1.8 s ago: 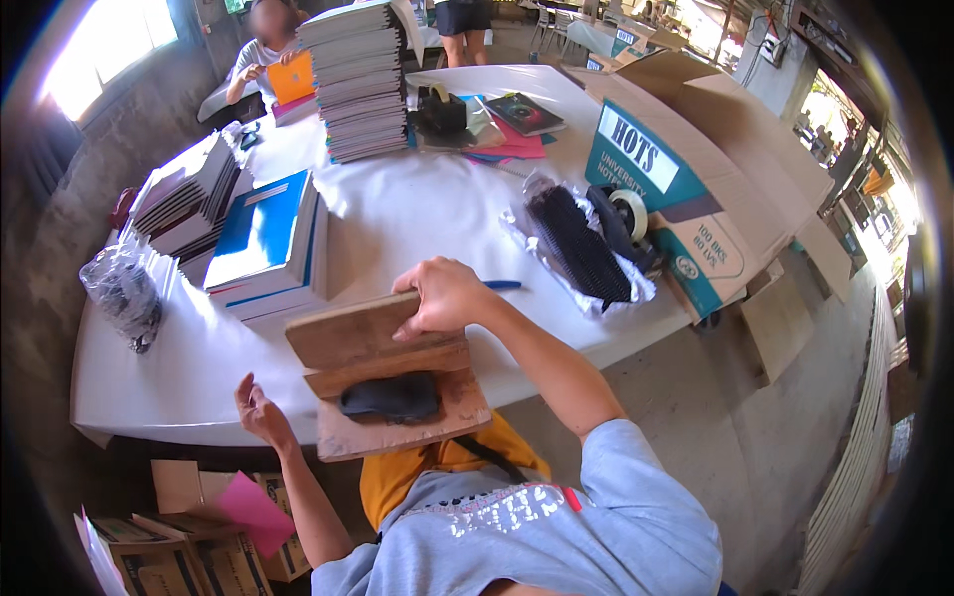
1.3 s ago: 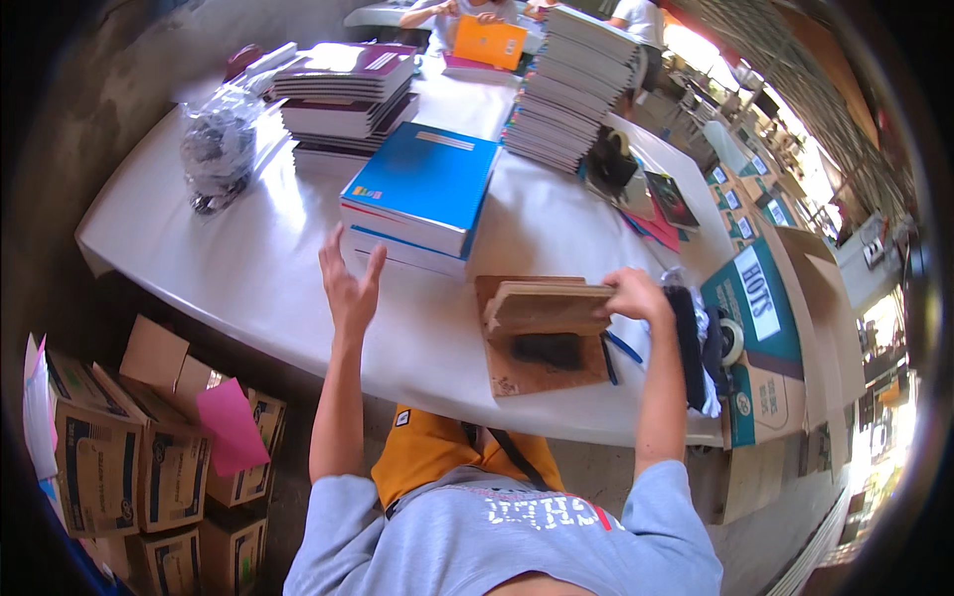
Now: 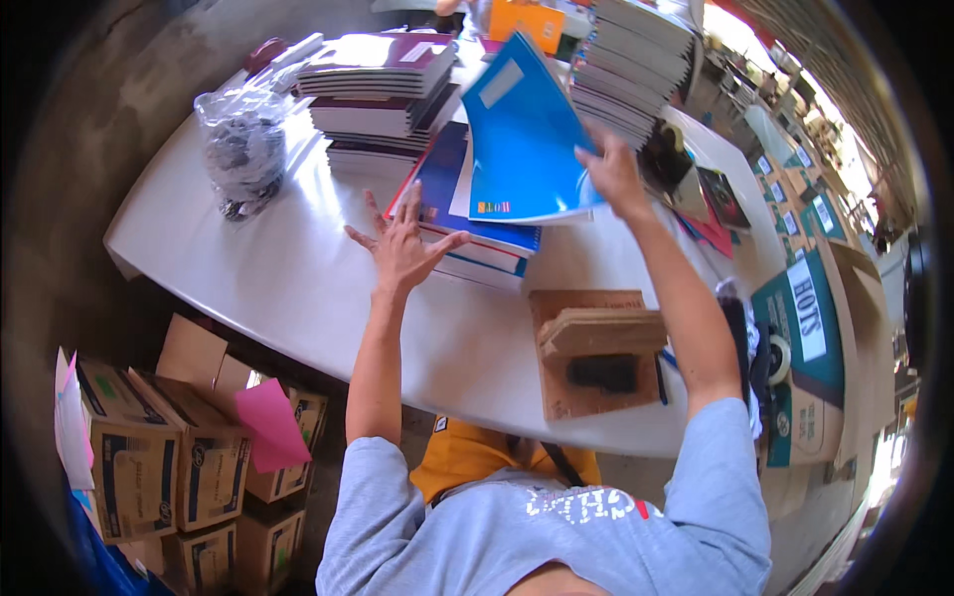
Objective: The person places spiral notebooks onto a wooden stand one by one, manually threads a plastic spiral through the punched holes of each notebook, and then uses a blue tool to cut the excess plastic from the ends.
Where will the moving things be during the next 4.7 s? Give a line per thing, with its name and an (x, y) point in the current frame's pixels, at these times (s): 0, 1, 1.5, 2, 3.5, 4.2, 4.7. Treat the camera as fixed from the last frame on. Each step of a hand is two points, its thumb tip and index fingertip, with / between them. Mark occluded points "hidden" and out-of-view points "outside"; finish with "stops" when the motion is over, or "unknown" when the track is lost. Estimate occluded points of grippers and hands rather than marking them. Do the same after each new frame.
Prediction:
light blue notebook: (525, 142) (607, 415) (616, 399) (652, 344) (584, 309) (569, 304) (556, 320)
left hand: (469, 243)/(417, 188) (532, 435)/(526, 337) (552, 403)/(538, 379) (529, 343)/(525, 328) (495, 331)/(483, 306) (701, 346)/(681, 321) (687, 351)/(672, 331)
right hand: (578, 144)/(578, 119) (679, 415)/(654, 391) (648, 412)/(676, 387) (690, 373)/(721, 340) (724, 327)/(729, 316) (740, 322)/(740, 308) (725, 354)/(721, 333)

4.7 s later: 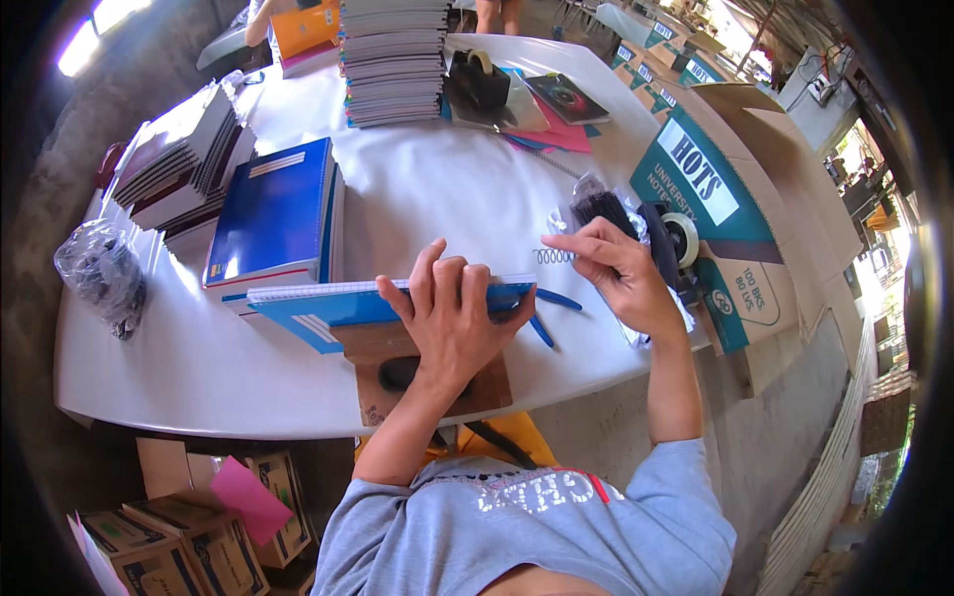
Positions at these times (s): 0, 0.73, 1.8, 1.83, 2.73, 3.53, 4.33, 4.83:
black rubber pad: (400, 374) (400, 374) (400, 374) (400, 374) hidden (619, 217) (589, 343) (587, 386)
light blue notebook: (385, 308) (384, 302) (391, 308) (391, 308) (367, 315) (380, 305) (377, 331) (372, 326)
black plastic spiral: (556, 255) (543, 277) (546, 289) (548, 291) (556, 299) (569, 309) (570, 367) (554, 375)
left hand: (524, 287)/(481, 277) (531, 296)/(486, 282) (494, 300)/(443, 285) (494, 302)/(443, 287) (495, 315)/(450, 297) (513, 313)/(472, 298) (513, 364)/(473, 350) (509, 361)/(464, 352)
right hand: (572, 273)/(547, 252) (549, 275)/(530, 276) (563, 293)/(541, 279) (561, 295)/(538, 284) (453, 404)/(434, 375) (629, 235)/(618, 209) (547, 328)/(535, 321) (552, 334)/(543, 332)

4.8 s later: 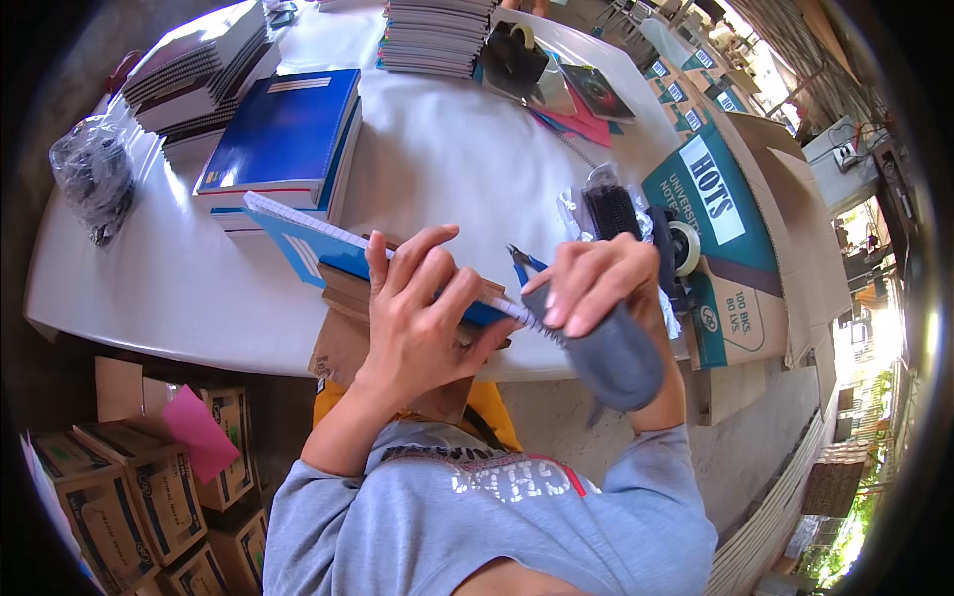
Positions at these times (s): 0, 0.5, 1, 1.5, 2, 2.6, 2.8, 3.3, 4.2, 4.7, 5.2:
black rubber pad: (604, 350) (534, 291) (523, 231) (593, 264) (468, 240) (480, 247) (466, 191) (331, 253) (476, 185) stops
light blue notebook: (367, 261) (374, 259) (405, 271) (407, 267) (394, 269) (389, 267) (397, 265) (386, 276) (247, 68) (427, 281) (434, 280)
black plastic spiral: (559, 340) (596, 342) (598, 329) (548, 301) (518, 292) (464, 279) (458, 268) (416, 270) (256, 8) (514, 313) (527, 310)
blue-handled cutting pliers: (523, 264) (523, 264) (523, 264) hidden hidden hidden hidden hidden (521, 266) (560, 431) (539, 447)
left hand: (512, 318)/(469, 298) (509, 316)/(479, 234) (472, 295)/(414, 226) (458, 281)/(386, 232) (438, 275)/(369, 221) (410, 261)/(332, 218) (393, 255)/(316, 204) (359, 248)/(278, 187) (86, 169)/(76, 175) (447, 378)/(472, 355) (458, 381)/(492, 348)
right hand: (562, 298)/(557, 292) (541, 260)/(528, 248) (533, 256)/(520, 239) (517, 244)/(514, 248) (468, 204)/(452, 201) (433, 213)/(409, 213) (417, 192)/(393, 183) (366, 200)/(339, 188) (510, 283)/(536, 249) (536, 414)/(551, 383) (496, 442)/(505, 405)

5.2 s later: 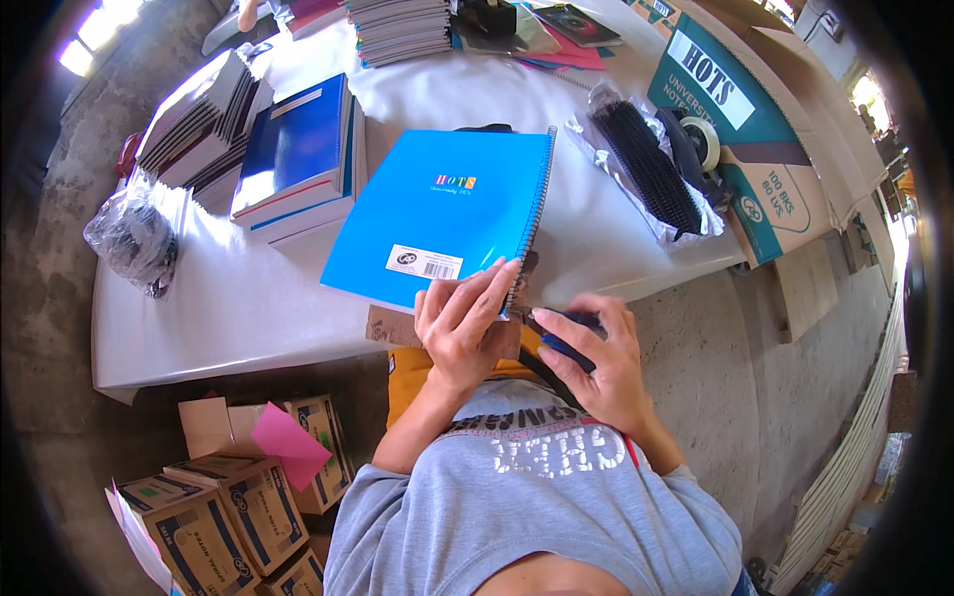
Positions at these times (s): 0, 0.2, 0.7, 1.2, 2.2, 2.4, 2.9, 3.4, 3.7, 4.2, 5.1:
light blue notebook: (444, 216) (449, 212) (317, 178) (255, 347) (236, 322) stops
dark blue notebook: (291, 146) (291, 146) (291, 146) (291, 146) (316, 135) (312, 134) (291, 140) (274, 145) (283, 133) (299, 79) (432, 297)
black plastic spiral: (535, 219) (544, 220) (198, 180) (210, 367) (200, 341) stops
blue-handled cutting pliers: (560, 332) (549, 366) (600, 232) (581, 227) stops
left hand: (496, 308)/(513, 263) (501, 310)/(521, 271) (198, 343)/(183, 326) (226, 407)/(230, 404) (276, 202)/(267, 200) (262, 194)/(253, 198) (277, 199)/(253, 201) (278, 200)/(255, 200) (276, 197)/(257, 196) (241, 203)/(194, 195) (371, 308)/(344, 305)
right hand: (543, 359)/(540, 316) (562, 359)/(541, 333) (597, 247)/(597, 219) (480, 131)/(480, 127) (365, 122)/(364, 132) (355, 129)/(361, 129) (336, 131)/(342, 118) (323, 147)/(324, 118) (326, 136)/(331, 112) (404, 65)/outside (522, 307)/(542, 271)

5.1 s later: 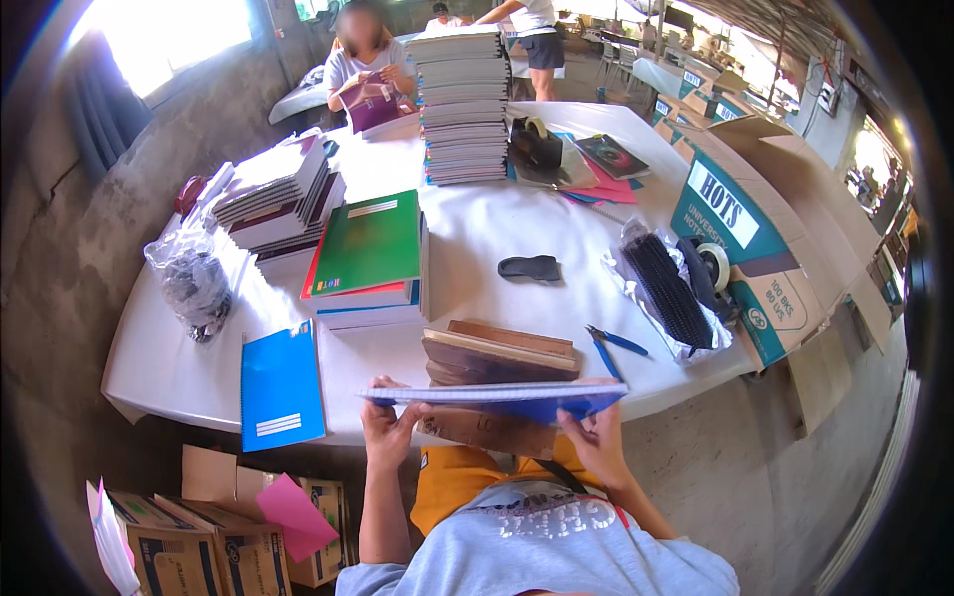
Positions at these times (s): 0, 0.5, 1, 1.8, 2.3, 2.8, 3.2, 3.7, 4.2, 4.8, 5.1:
wooden stand: (498, 372) (498, 372) (498, 372) (498, 401) (490, 392) stops
dark blue notebook: (492, 398) (490, 388) (455, 258) (487, 334) (480, 324) (481, 329) (483, 336) (481, 337) (478, 336) (470, 341) (453, 346)
black plastic spiral: hidden hidden hidden hidden hidden (644, 231) (618, 310) (615, 299) (618, 330) (622, 341) (629, 374)
left hand: (429, 403)/(405, 396) (422, 416)/(414, 396) (410, 332)/(400, 311) (419, 385)/(415, 369) (578, 328)/(536, 281) (602, 329)/(561, 307) (595, 333)/(556, 312) (598, 334)/(561, 307) (600, 340)/(562, 301) (572, 357)/(531, 341) (573, 378)/(531, 356)
right hand: (559, 414)/(578, 384) (564, 414)/(574, 393) (556, 296)/(573, 272) (539, 383)/(564, 342) (641, 279)/(644, 270) (663, 244)/(646, 216) (626, 317)/(607, 296) (618, 313)/(609, 290) (621, 329)/(608, 325) (589, 294)/(565, 297) (544, 279)/(525, 264)

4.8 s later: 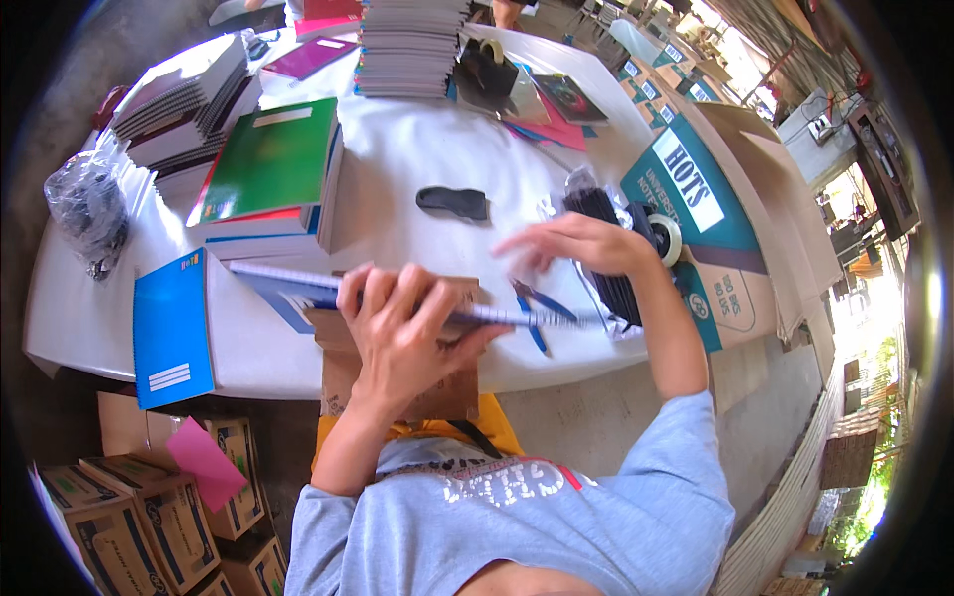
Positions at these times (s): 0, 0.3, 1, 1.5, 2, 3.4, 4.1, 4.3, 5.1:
black rubber pad: (453, 203) (439, 196) (565, 317) (540, 268) (631, 314) (453, 237) (410, 337) (416, 229) (335, 230)
dark blue notebook: (365, 297) (344, 302) (346, 305) (333, 303) (314, 304) (394, 315) (385, 319) (386, 314) (387, 307)
black plastic spiral: (558, 319) (562, 362) (583, 357) (567, 343) (576, 353) (498, 321) (505, 342) (474, 341) (398, 285)
left hand: (492, 328)/(443, 304) (490, 355)/(441, 322) (512, 341)/(448, 321) (509, 330)/(451, 274) (513, 331)/(453, 253) (411, 313)/(340, 282) (375, 314)/(301, 289) (371, 311)/(296, 284) (357, 282)/(258, 234)
right hand: (522, 250)/(491, 247) (467, 215)/(448, 196) (542, 303)/(538, 301) (527, 285)/(517, 282) (541, 297)/(534, 291) (453, 249)/(438, 232) (410, 312)/(392, 312) (408, 254)/(389, 246) (351, 231)/(324, 227)

